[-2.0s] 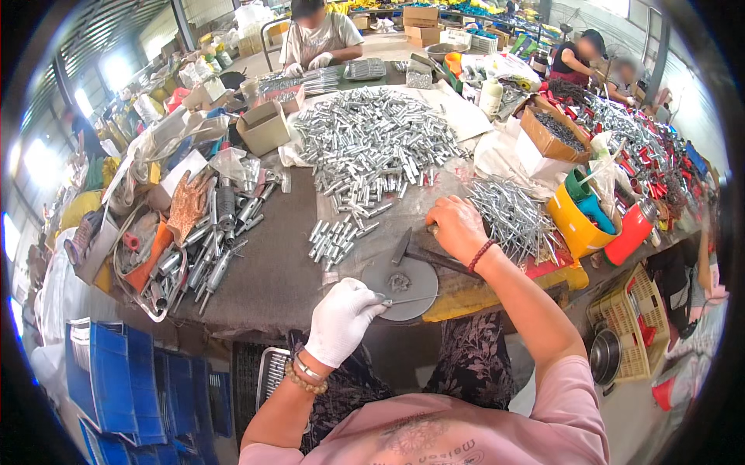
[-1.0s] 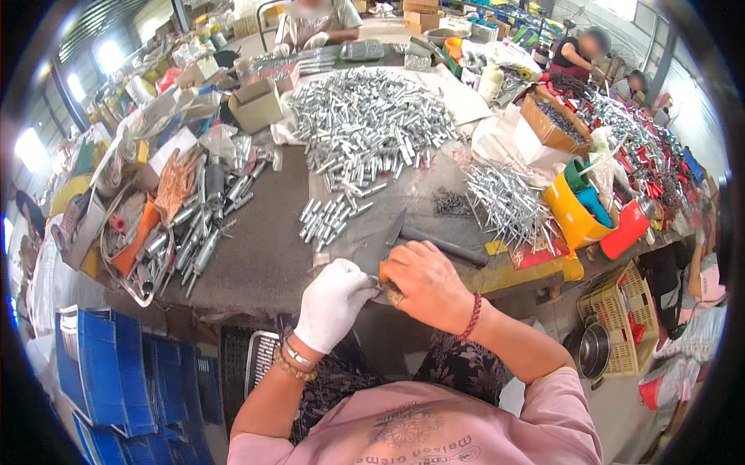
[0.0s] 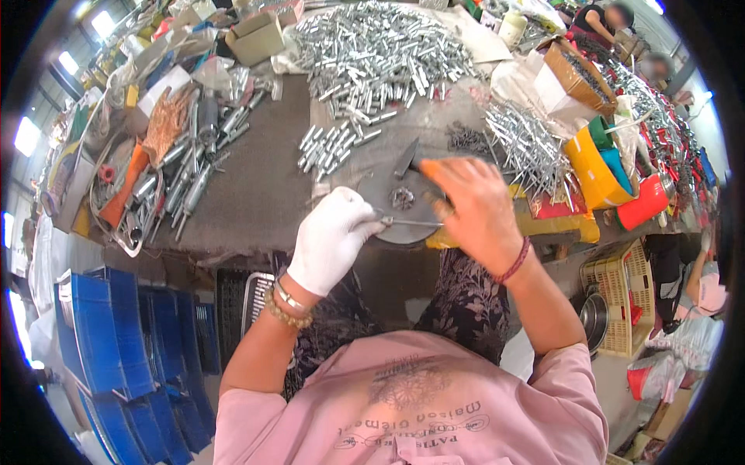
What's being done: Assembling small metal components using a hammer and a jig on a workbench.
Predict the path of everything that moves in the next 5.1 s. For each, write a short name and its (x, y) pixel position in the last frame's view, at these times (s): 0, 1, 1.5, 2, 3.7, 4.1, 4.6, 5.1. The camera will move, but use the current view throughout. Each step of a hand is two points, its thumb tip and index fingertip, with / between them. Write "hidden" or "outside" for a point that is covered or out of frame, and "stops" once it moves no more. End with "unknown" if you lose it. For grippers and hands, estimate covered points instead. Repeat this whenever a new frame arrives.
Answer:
hammer with dark handle: (417, 164) (423, 209) (421, 208) (412, 218) (462, 220) stops
metal sleeve with thin rod: (393, 221) (392, 223) (390, 223) (378, 219) (394, 230) (385, 242) (323, 268) (259, 345)
left hand: (375, 230)/(372, 220) (374, 233)/(372, 221) (374, 234)/(372, 222) (372, 234)/(367, 223) (370, 241)/(372, 214) (369, 250)/(355, 222) (322, 270)/(301, 242) (262, 346)/(253, 344)
right hand: (438, 198)/(428, 169) (459, 239)/(431, 205) (461, 246)/(429, 207) (449, 251)/(423, 217) (432, 266)/(421, 245) (420, 293)/(408, 259) (412, 305)/(396, 262) (440, 288)/(421, 263)

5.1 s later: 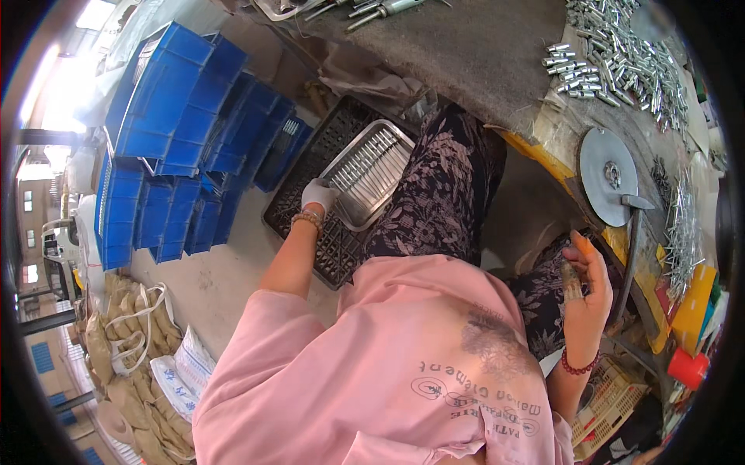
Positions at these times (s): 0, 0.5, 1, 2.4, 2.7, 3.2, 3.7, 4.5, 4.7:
thin metal rod: hidden hidden hidden hidden (650, 184) (599, 197) (602, 193) (603, 208) (599, 193)
left hand: (336, 192)/(326, 184) (336, 187)/(326, 180) (342, 57)/(354, 73) (565, 171)/(572, 156) (577, 171)/(579, 160) (572, 174)/(583, 162) stops
right hand: (568, 272)/(574, 238) (561, 272)/(563, 240) (548, 266)/(554, 240) (656, 205)/(668, 196) (643, 218)/(656, 198) (608, 228)/(611, 215) (609, 222)/(613, 213) (662, 201)/(664, 187) (642, 181)/(641, 178)

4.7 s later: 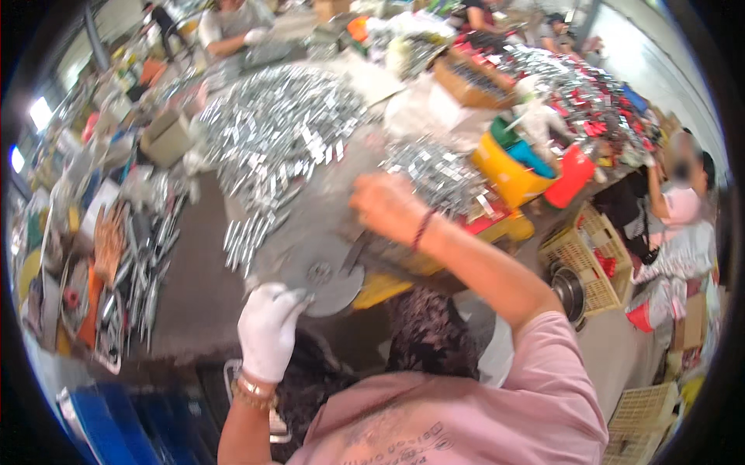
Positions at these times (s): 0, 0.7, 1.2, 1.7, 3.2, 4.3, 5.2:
hammer with dark handle: (387, 258) hidden hidden (370, 258) (355, 252) stops
silver metal sleeve: (307, 299) (314, 293) (309, 297) (311, 295) (309, 297) (247, 385) hidden
thin metal rod: (332, 286) (322, 289) (319, 297) (342, 289) (337, 319) hidden hidden
left hand: (301, 305)/(300, 295) (305, 303)/(303, 291) (306, 307)/(302, 296) (305, 304)/(304, 293) (296, 318)/(274, 289) (247, 381)/(242, 377) (195, 370)/(197, 371)
right hand: (366, 209)/(364, 207) (328, 286)/(323, 283) (326, 294)/(321, 293) (401, 271)/(378, 244) (359, 341)/(349, 322) (340, 296)/(338, 256) (356, 295)/(353, 253)

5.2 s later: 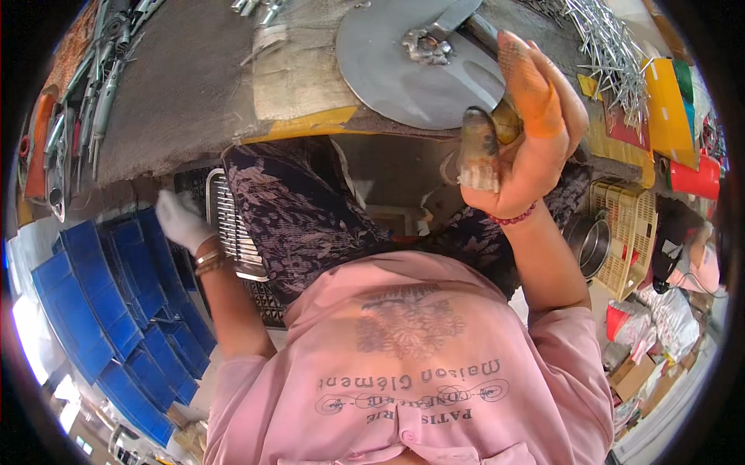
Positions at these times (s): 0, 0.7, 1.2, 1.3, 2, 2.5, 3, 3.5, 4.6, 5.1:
left hand: (164, 194)/(168, 194) (133, 61)/(122, 49) (143, 73)/(126, 54) (141, 87)/(120, 63) (149, 111)/(126, 88) (143, 115)/(123, 93) (145, 114)/(125, 90) (194, 63)/(178, 36) (226, 51)/(207, 23) (214, 58)/(202, 28)
right hand: (462, 117)/(503, 42) (414, 196)/(410, 193) (394, 131)/(395, 118) (385, 117)/(387, 104) (343, 73)/(342, 62) (324, 100)/(322, 90) (310, 128)/(307, 120) (373, 161)/(371, 152) (550, 52)/(539, 29) (581, 69)/(578, 49)

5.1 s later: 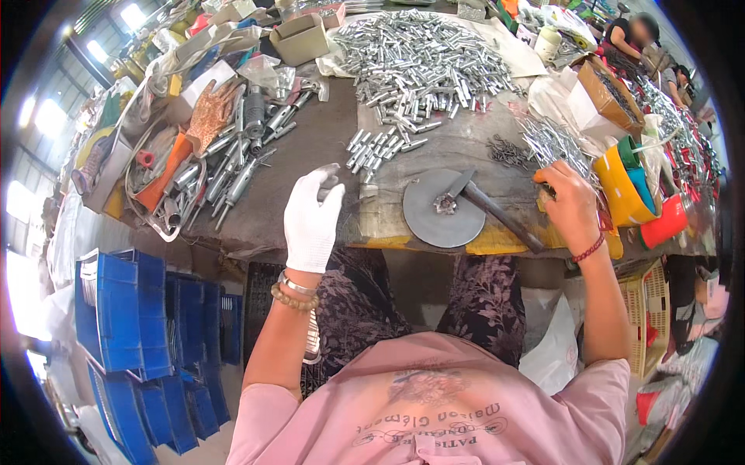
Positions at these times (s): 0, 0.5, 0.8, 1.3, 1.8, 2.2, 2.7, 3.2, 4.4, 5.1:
hammer with dark handle: (491, 207) (491, 207) (491, 207) (491, 207) (491, 207) (491, 207) (491, 207) (491, 207) hidden (454, 219)
silver metal sleeve: (331, 180) (395, 195) (422, 223) (424, 225) (423, 226) (417, 228) (420, 228) (422, 226) (427, 223) (421, 224)
thin metal rod: hidden (460, 223) (450, 225) (442, 226) (438, 226) (447, 225) (450, 224) (452, 223) (439, 221) (448, 229)
left hand: (339, 188)/(334, 166) (383, 206)/(383, 181) (412, 234)/(416, 218) (413, 233)/(416, 218) (412, 234)/(417, 220) (409, 237)/(414, 223) (410, 237)/(416, 219) stops
right hand: (545, 195)/(540, 183) (484, 227)/(473, 216) (473, 233)/(466, 226) (466, 234)/(458, 223) (460, 228)/(453, 222) (508, 193)/(504, 182) (529, 175)/(523, 159) (498, 204)/(483, 186) (450, 223)/(424, 177) (488, 249)/(460, 216)

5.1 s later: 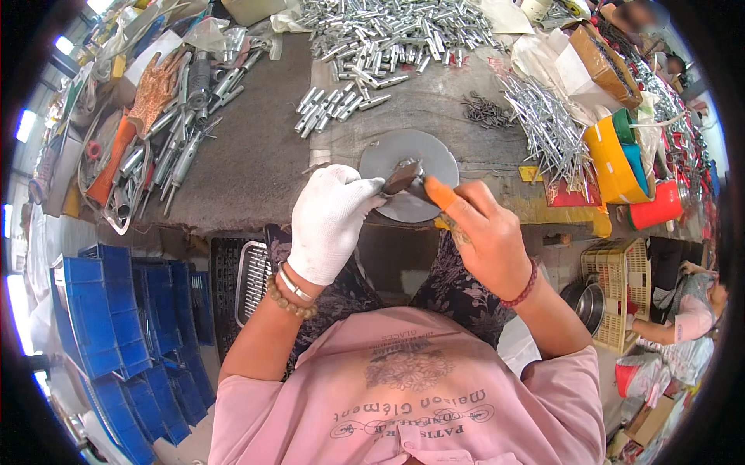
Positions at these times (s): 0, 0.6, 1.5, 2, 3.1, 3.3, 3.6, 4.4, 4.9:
hammer with dark handle: (421, 188) (445, 171) stops
silver metal sleeve: (383, 194) (386, 202) (329, 216) (267, 271) hidden hidden hidden hidden hidden
thin metal rod: (414, 199) (413, 214) (360, 264) hidden hidden hidden hidden hidden hidden
silver metal sleeve: hidden hidden hidden hidden hidden (309, 128) (301, 120) (381, 193) (382, 195)
thin metal rod: hidden hidden hidden hidden hidden hidden hidden (502, 171) (415, 202)
left hand: (373, 203)/(378, 187) (372, 207)/(378, 188) (336, 239)/(312, 208) (266, 267)/(259, 265) (251, 168)/(247, 159) (311, 137)/(306, 120) (300, 132)/(298, 123) (362, 205)/(367, 188) (370, 205)/(372, 188)
right hand: (462, 223)/(429, 186) (439, 236)/(441, 219) (416, 259)/(406, 228) (444, 217)/(432, 195) (430, 230)/(416, 209) (425, 253)/(407, 230) (441, 260)/(427, 234) (504, 172)/(505, 158) (449, 212)/(441, 202)

